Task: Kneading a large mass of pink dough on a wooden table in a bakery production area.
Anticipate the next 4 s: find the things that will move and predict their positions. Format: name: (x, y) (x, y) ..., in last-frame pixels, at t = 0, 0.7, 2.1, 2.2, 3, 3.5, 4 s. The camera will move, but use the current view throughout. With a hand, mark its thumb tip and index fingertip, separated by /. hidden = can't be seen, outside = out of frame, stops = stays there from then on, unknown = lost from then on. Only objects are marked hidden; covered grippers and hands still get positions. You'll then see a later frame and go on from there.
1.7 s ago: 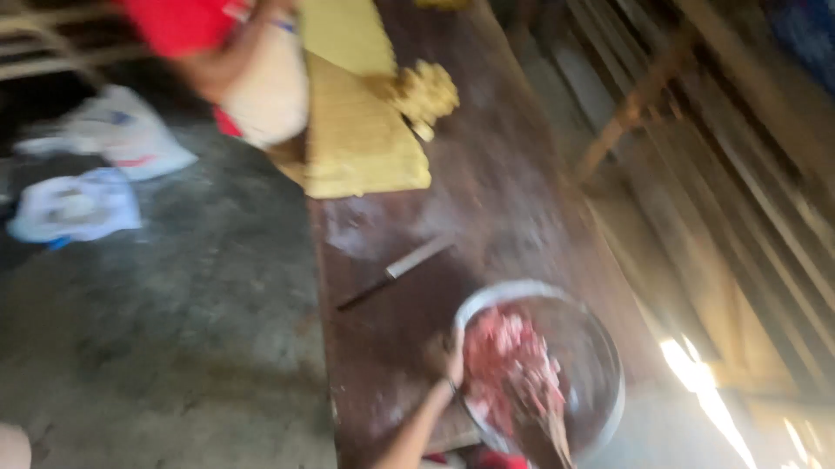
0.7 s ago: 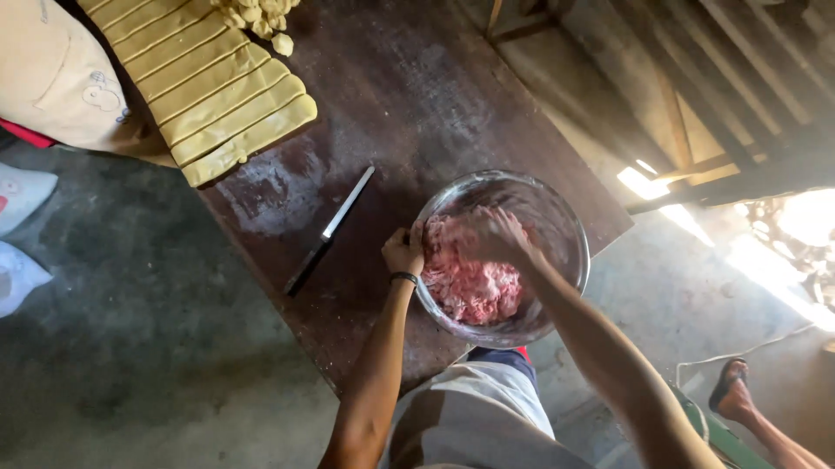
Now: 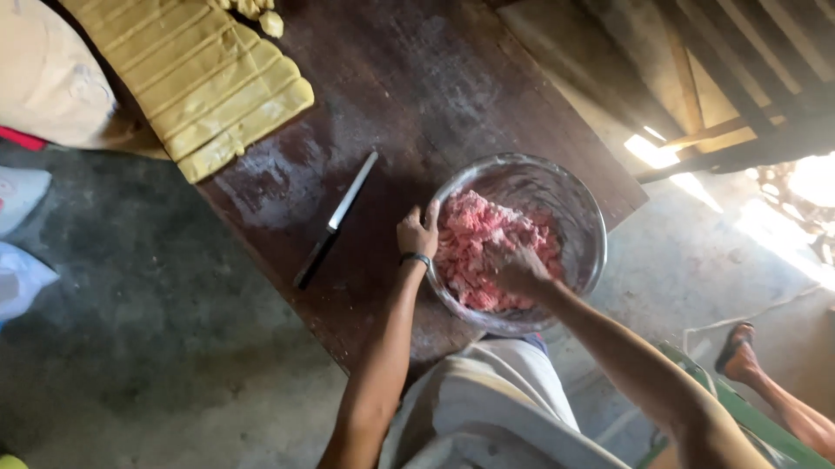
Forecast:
large steel mixing bowl: (517, 244) (510, 243) (512, 245) (509, 240) (521, 257) (520, 255) (518, 264)
left hand: (436, 202)/(422, 207) (421, 218)/(419, 232) (419, 228)/(422, 243) (424, 224)/(424, 239) (439, 222)/(433, 233) (429, 261)/(432, 266) (427, 246)/(429, 254)
right hand: (485, 284)/(479, 250) (448, 240)/(454, 212) (453, 218)/(468, 208) (464, 243)/(476, 222) (517, 296)/(510, 268) (526, 260)/(530, 249) (478, 212)/(471, 216)

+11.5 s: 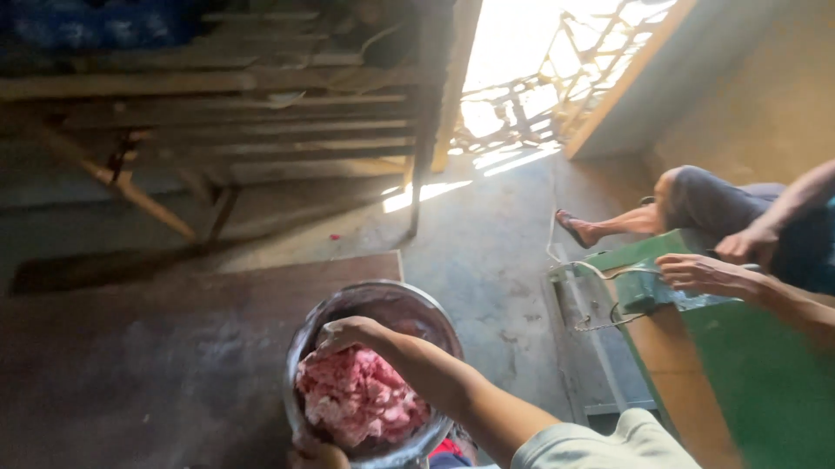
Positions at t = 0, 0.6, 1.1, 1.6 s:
large steel mixing bowl: (374, 377) (365, 372) (368, 380) (377, 394)
mass of pink dough: (361, 395) (357, 398) (359, 405) (360, 417)
left hand: (292, 430)/(303, 441) (276, 428)/(291, 430) (274, 424)/(286, 441) outside
right hand: (306, 364)/(330, 360) (362, 422)/(337, 406) (365, 412)/(329, 391) (298, 372)/(307, 369)

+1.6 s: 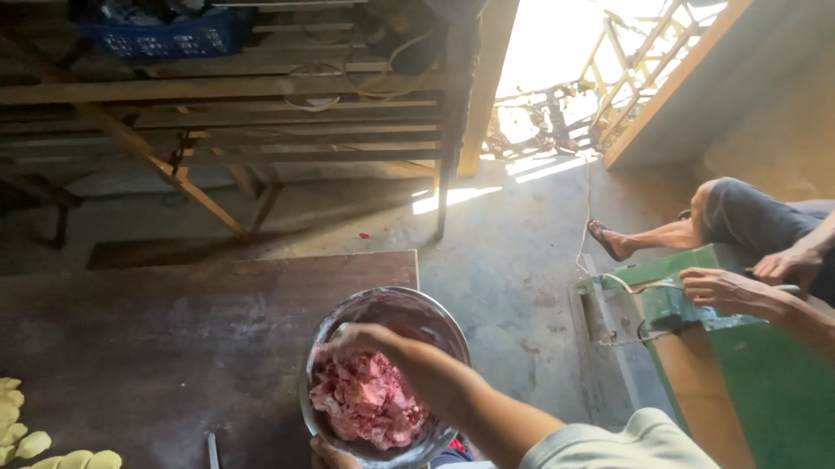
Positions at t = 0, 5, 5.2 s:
large steel mixing bowl: (385, 378) (358, 368) (372, 369)
mass of pink dough: (368, 397) (353, 382) (371, 378)
left hand: (302, 437)/(305, 439) (268, 385)/(270, 416) (280, 393)/(291, 417)
right hand: (315, 348)/(324, 348) (367, 423)/(343, 389) (363, 414)/(343, 388)

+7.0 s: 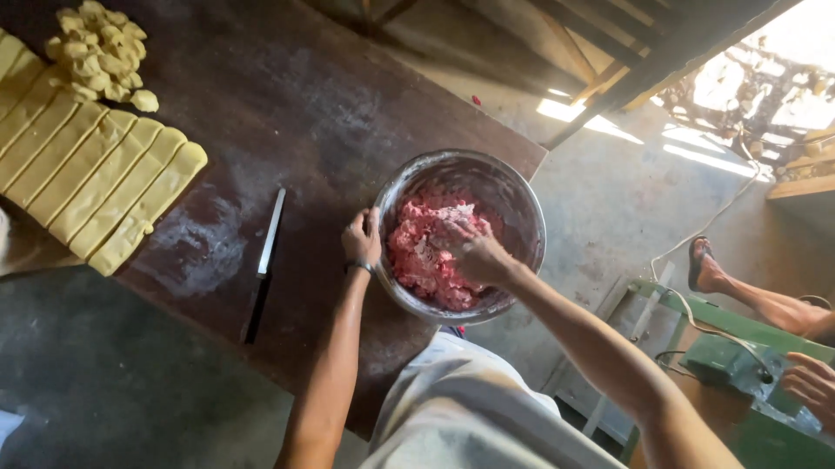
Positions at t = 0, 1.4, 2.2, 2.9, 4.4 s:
mass of pink dough: (441, 251) (452, 257) (442, 247) (452, 238) (449, 254)
left hand: (373, 209)/(370, 214) (374, 249)/(383, 267) (375, 245)/(387, 254) (372, 211)/(376, 236) (371, 240)/(384, 254)
right hand: (450, 269)/(437, 248) (452, 281)/(449, 263) (387, 196)/(408, 197) (448, 261)/(447, 241) (450, 280)/(444, 238)

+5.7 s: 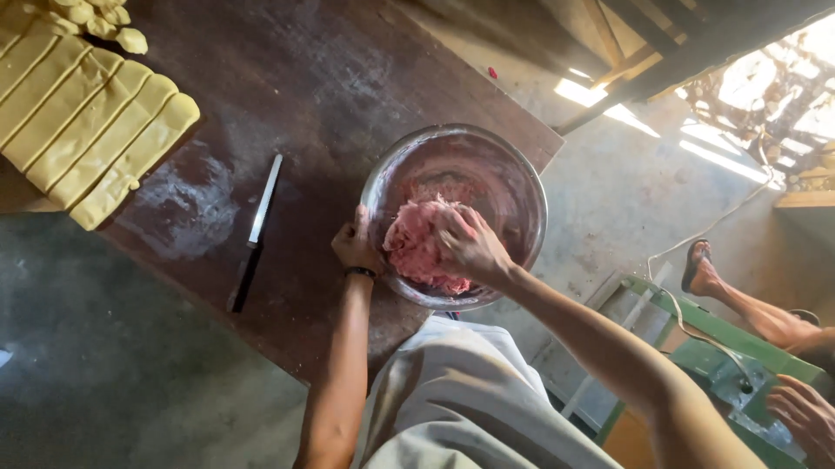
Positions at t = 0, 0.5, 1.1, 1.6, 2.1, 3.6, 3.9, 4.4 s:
large steel mixing bowl: (453, 218) (451, 210) (447, 210) (446, 219) (454, 212) (438, 198) (457, 227) (454, 204)
mass of pink dough: (432, 245) (429, 227) (427, 235) (426, 240) (433, 234) (422, 227) (439, 252) (433, 224)
left hand: (361, 208)/(364, 238) (355, 197)/(364, 216) (350, 212)/(361, 230) (355, 189)/(357, 206) (366, 246)/(372, 241) (357, 240)/(363, 237) (361, 250)/(378, 250) (358, 218)/(377, 234)
right hand: (437, 261)/(436, 232) (473, 237)/(451, 223) (396, 212)/(399, 201) (432, 251)/(434, 228) (377, 190)/(391, 190) (382, 230)/(403, 188) (411, 278)/(432, 243) (428, 192)/(436, 168)

